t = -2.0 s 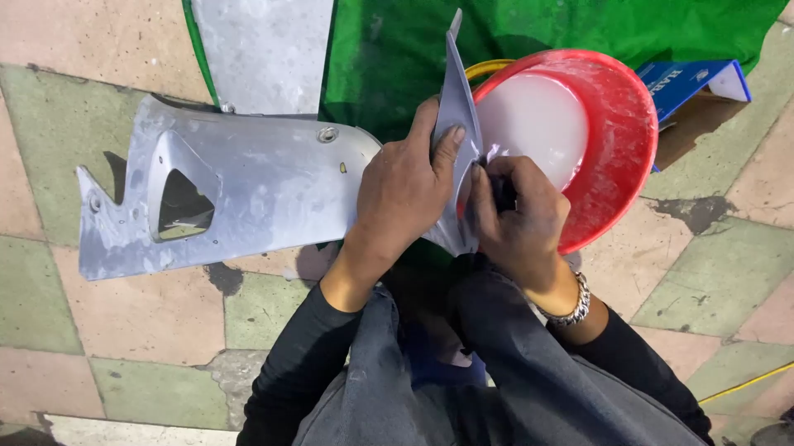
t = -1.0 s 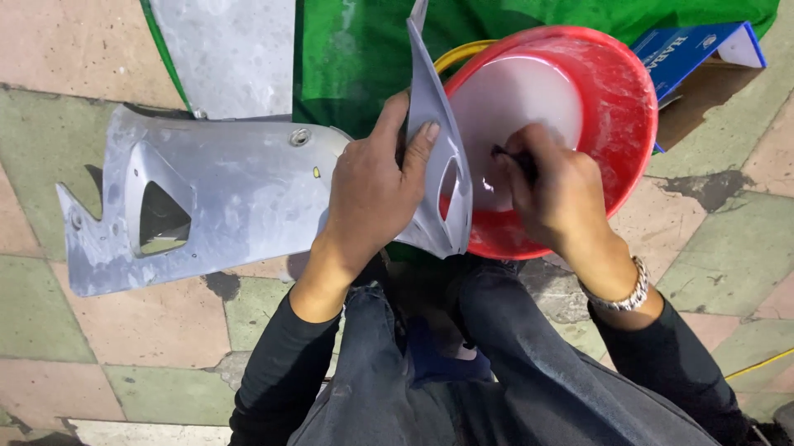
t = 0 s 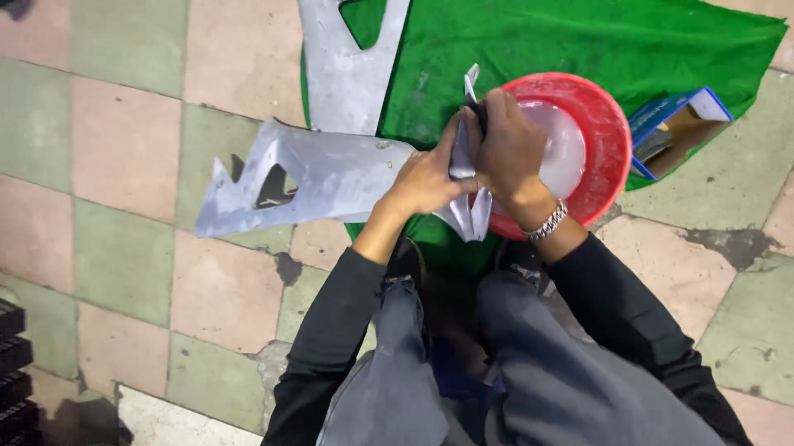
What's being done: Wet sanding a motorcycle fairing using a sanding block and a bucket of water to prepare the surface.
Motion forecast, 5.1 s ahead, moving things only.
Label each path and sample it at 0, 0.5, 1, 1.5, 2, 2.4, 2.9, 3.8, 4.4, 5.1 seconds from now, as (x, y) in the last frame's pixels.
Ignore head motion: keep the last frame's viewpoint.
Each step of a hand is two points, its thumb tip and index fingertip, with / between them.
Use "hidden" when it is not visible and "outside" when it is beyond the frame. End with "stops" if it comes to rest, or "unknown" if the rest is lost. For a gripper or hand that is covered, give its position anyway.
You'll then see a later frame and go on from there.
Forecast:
gray plastic fairing panel: (465, 161) (472, 168) (479, 183) (466, 166) (466, 157) (466, 156) (467, 155) (471, 154) (473, 150) (471, 139)
dark sandpaper sanding block: (479, 115) (480, 116) (486, 137) (480, 126) (482, 130) (481, 129) (491, 146) (518, 142) (521, 137) (501, 146)
left hand: (486, 185)/(460, 114) (490, 200)/(463, 127) (492, 209)/(466, 139) (478, 191)/(458, 130) (472, 189)/(454, 125) (470, 188)/(454, 124) (475, 186)/(454, 125) (478, 182)/(456, 125) (482, 182)/(457, 120) (477, 174)/(454, 116)
right hand: (464, 108)/(487, 113) (467, 124)/(493, 117) (480, 145)/(500, 139) (465, 124)/(487, 134) (472, 128)/(488, 114) (469, 122)/(484, 105) (476, 139)/(487, 142) (532, 124)/(514, 129) (513, 146)/(511, 114) (484, 140)/(484, 146)

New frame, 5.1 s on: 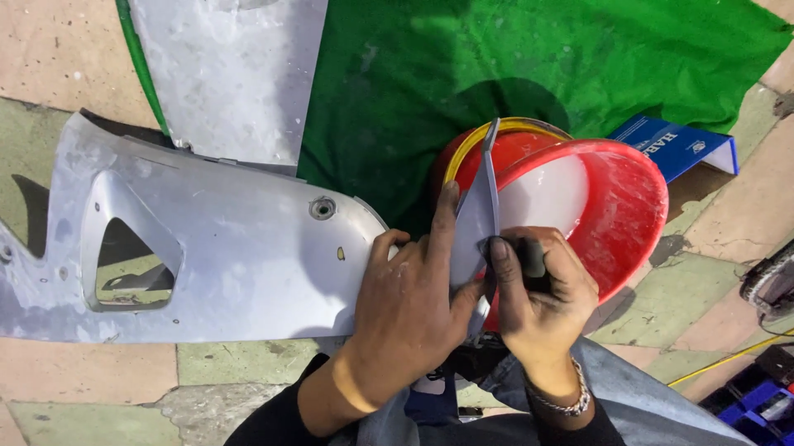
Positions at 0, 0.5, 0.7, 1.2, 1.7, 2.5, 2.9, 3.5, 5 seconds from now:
dark sandpaper sanding block: (528, 258) (529, 243) (530, 222) (526, 250) (528, 221) (513, 236) (530, 209) (520, 238) (526, 207)
right hand: (501, 240)/(499, 247) (503, 219)/(498, 224) (497, 197)/(494, 211) (500, 238)/(497, 231) (500, 199)/(494, 220) (500, 223)/(503, 247) (498, 191)/(493, 233) (504, 221)/(506, 224) (501, 177)/(502, 211)

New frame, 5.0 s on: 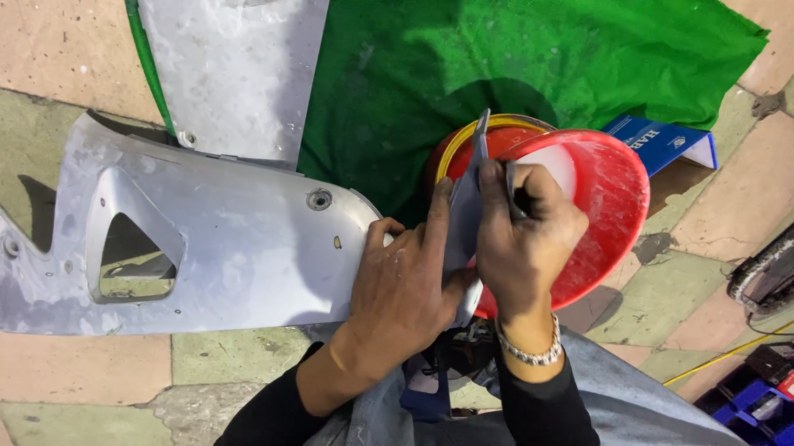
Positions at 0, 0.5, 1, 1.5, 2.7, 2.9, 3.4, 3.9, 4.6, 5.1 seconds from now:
dark sandpaper sanding block: (515, 192) (518, 203) (515, 207) (517, 141) (508, 178) (515, 188) (503, 139) (525, 172) (514, 181) (515, 155)
right hand: (492, 164)/(493, 196) (488, 182)/(491, 208) (488, 188)/(488, 213) (476, 119)/(512, 200) (480, 172)/(492, 179) (480, 175)/(492, 185) (472, 115)/(512, 187) (494, 176)/(503, 153) (481, 163)/(492, 184) (476, 145)/(480, 161)

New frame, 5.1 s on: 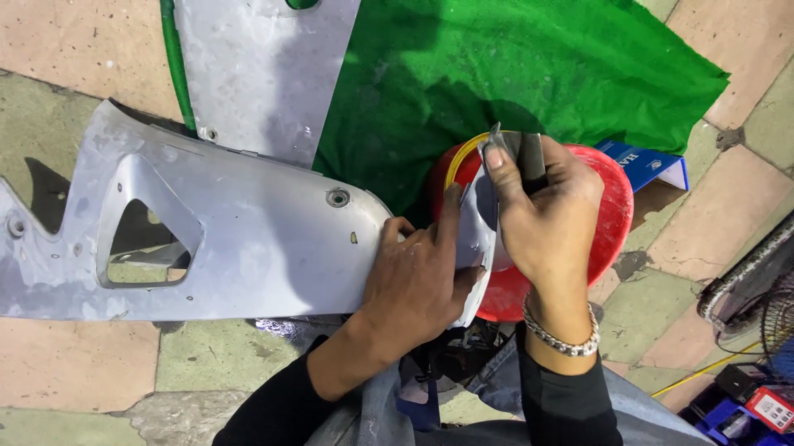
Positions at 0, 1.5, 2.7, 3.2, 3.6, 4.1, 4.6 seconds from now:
dark sandpaper sanding block: (527, 159) (526, 162) (529, 169) (529, 166) (529, 170) (520, 167) (518, 127)
right hand: (492, 148)/(495, 163) (491, 148)/(510, 157) (496, 150)/(502, 174) (496, 149)/(518, 183) (495, 153)/(509, 177) (489, 161)/(495, 149) (483, 116)/(496, 143)

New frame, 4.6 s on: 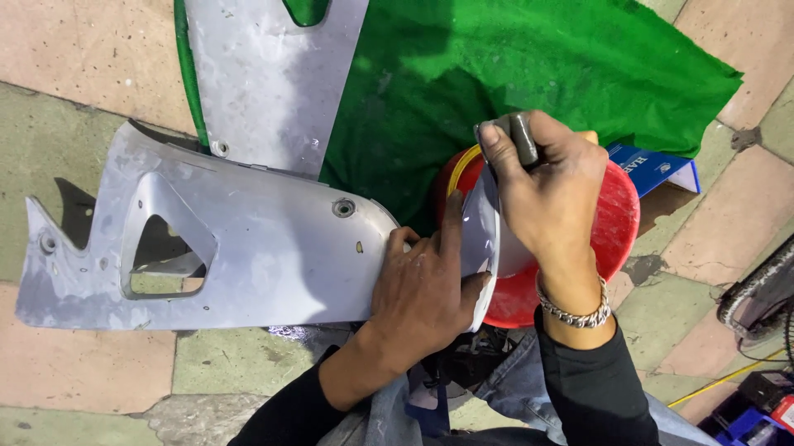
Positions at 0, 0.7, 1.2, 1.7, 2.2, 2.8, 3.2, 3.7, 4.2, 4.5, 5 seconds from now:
gray plastic fairing panel: (480, 230) (479, 231) (479, 232) (480, 240) (480, 247) (479, 237) (479, 230) stops
dark sandpaper sanding block: (517, 138) (532, 170) (530, 174) (562, 131) (551, 225) (536, 297) (530, 300) (526, 298) (526, 298) (526, 300) (526, 292)
left hand: (487, 275)/(458, 192) (484, 276)/(458, 191) (486, 276)/(460, 192) (485, 280)/(459, 196) (485, 300)/(462, 198) stops
right hand: (483, 127)/(496, 153) (497, 156)/(511, 180) (494, 158)/(509, 186) (521, 114)/(545, 151) (539, 227)/(539, 209) (503, 284)/(510, 280) (502, 284)/(514, 277) (507, 271)/(515, 278) (505, 271)/(513, 275) (506, 272)/(512, 278) (507, 265)/(512, 271)

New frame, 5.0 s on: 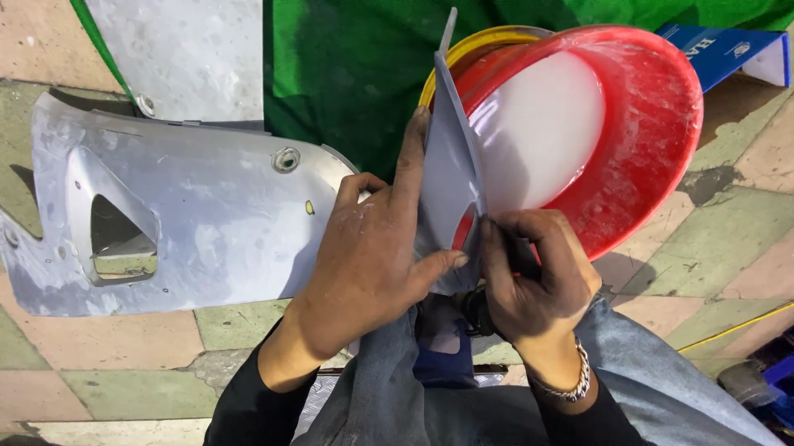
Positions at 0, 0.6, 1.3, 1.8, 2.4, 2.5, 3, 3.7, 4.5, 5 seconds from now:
dark sandpaper sanding block: (519, 253) (528, 246) (522, 263) (490, 243) (488, 242) (492, 252) (485, 243) (495, 249) (502, 252) (504, 256)
right hand: (493, 219)/(499, 227) (491, 227)/(512, 225) (491, 227)/(503, 238) (478, 230)/(496, 225) (480, 225)/(495, 219) (486, 241)/(496, 230) (473, 233)/(495, 223) (475, 228)/(498, 231) (501, 231)/(504, 234) (491, 231)/(504, 240)

